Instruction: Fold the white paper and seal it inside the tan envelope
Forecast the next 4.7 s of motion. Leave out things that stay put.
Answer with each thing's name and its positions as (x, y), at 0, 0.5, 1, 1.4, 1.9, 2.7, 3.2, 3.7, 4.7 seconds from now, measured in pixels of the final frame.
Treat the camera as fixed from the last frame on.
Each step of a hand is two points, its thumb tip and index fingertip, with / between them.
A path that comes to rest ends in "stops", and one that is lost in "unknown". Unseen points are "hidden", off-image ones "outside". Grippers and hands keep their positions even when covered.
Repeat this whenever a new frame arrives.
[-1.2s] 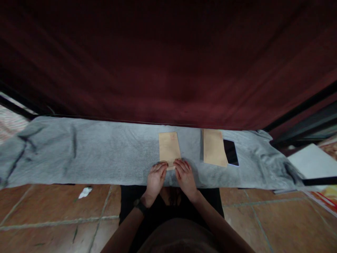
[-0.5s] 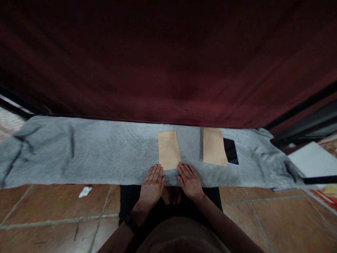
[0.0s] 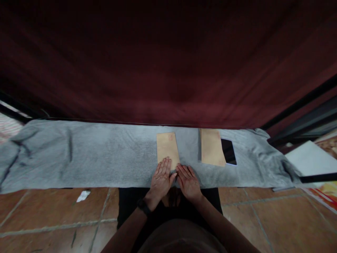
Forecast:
tan envelope: (167, 150) (168, 151) (172, 141) (173, 154) (173, 157) (171, 153) (170, 153) (170, 152) (171, 159)
left hand: (173, 174)/(171, 161) (161, 168)/(155, 158) (179, 163)/(177, 151) (174, 168)/(173, 158) (176, 150)/(178, 142) (178, 181)/(185, 171) (172, 175)/(182, 169) (173, 173)/(178, 167) (178, 170)/(181, 158)

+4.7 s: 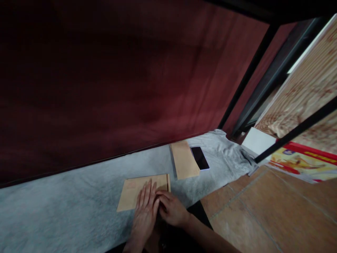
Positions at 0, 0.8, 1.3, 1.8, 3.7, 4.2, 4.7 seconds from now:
tan envelope: (144, 192) (144, 192) (147, 191) (143, 182) hidden hidden (185, 160)
smartphone in a lavender case: (200, 158) (200, 158) (200, 158) (200, 158) (199, 158) (204, 158) (168, 186)
left hand: (155, 202)/(156, 186) (162, 187)/(161, 176) (129, 192)/(123, 186) (128, 170)/(130, 165) unknown
right hand: (161, 205)/(154, 200) (169, 196)/(163, 187) (160, 209)/(161, 189) (169, 195)/(163, 186) (206, 161)/(204, 162) (213, 158)/(211, 162) (180, 187)/(178, 192)

